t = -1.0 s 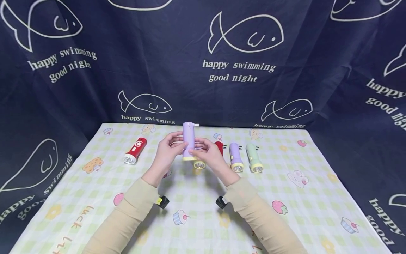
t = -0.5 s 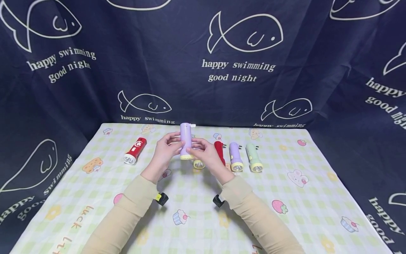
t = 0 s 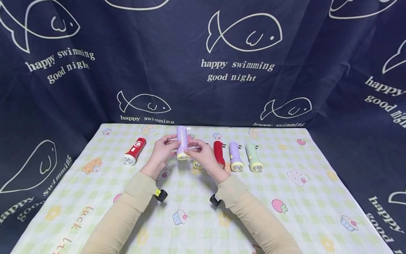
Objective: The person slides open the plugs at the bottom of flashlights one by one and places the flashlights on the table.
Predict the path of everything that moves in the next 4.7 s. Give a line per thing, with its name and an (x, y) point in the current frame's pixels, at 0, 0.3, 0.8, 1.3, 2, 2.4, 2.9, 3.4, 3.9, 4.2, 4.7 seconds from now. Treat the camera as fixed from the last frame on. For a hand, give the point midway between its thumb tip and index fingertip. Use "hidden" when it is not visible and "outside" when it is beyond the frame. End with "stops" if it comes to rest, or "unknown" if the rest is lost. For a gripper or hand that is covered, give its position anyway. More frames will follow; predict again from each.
purple flashlight with yellow rim: (182, 143) (182, 144) (182, 146) (182, 148) stops
left hand: (182, 139) (182, 141) (183, 143) (182, 145) (183, 147) (184, 148) (183, 148) (176, 144) (162, 141) (152, 140) (140, 143)
right hand: (190, 146) (189, 148) (187, 150) (186, 151) (185, 155) (186, 155) (185, 155) (181, 154) (172, 155) (167, 155) (161, 159)

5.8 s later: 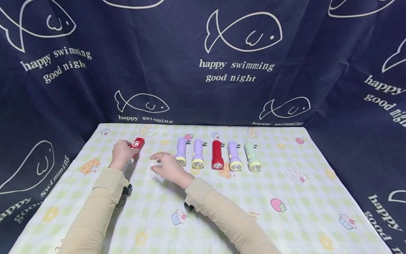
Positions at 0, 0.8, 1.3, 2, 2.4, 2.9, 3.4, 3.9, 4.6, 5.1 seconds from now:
red flashlight with white emblem and rim: (134, 150) (142, 148) (148, 146) (155, 145) (158, 143) (161, 144) (165, 147) (173, 149) (184, 152) (188, 153)
left hand: (136, 148) (144, 146) (150, 143) (158, 142) (161, 140) (163, 134) (167, 135) (174, 136) (186, 141) (190, 143)
right hand: (153, 163) (155, 160) (156, 155) (159, 153) (162, 151) (165, 152) (170, 155) (177, 151) (187, 144) (191, 146)

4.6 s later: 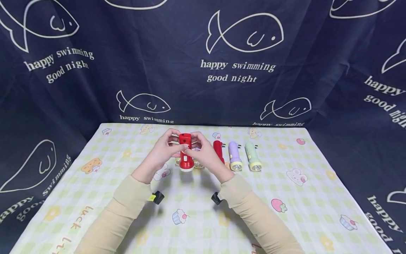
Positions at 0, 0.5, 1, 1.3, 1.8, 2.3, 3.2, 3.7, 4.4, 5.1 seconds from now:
red flashlight with white emblem and rim: (186, 152) (190, 153) (195, 151) (197, 151) (198, 152) (199, 152) (199, 153) (199, 153) (197, 154) (199, 151)
left hand: (187, 141) (192, 143) (195, 140) (197, 140) (198, 142) stops
right hand: (189, 144) (193, 145) (198, 145) (200, 147) (201, 149) (202, 149) (202, 150) (202, 151) (201, 152) (202, 146)

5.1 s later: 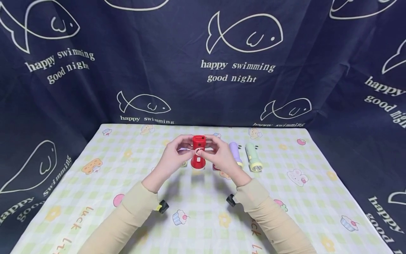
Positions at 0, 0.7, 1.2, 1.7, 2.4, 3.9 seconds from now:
red flashlight with white emblem and rim: (199, 152) (197, 152) (193, 152) (183, 146) (173, 144) (163, 141)
left hand: (199, 145) (198, 147) (193, 147) (181, 140) (172, 139) (161, 140)
right hand: (202, 146) (201, 144) (198, 143) (190, 148) (179, 148) (168, 144)

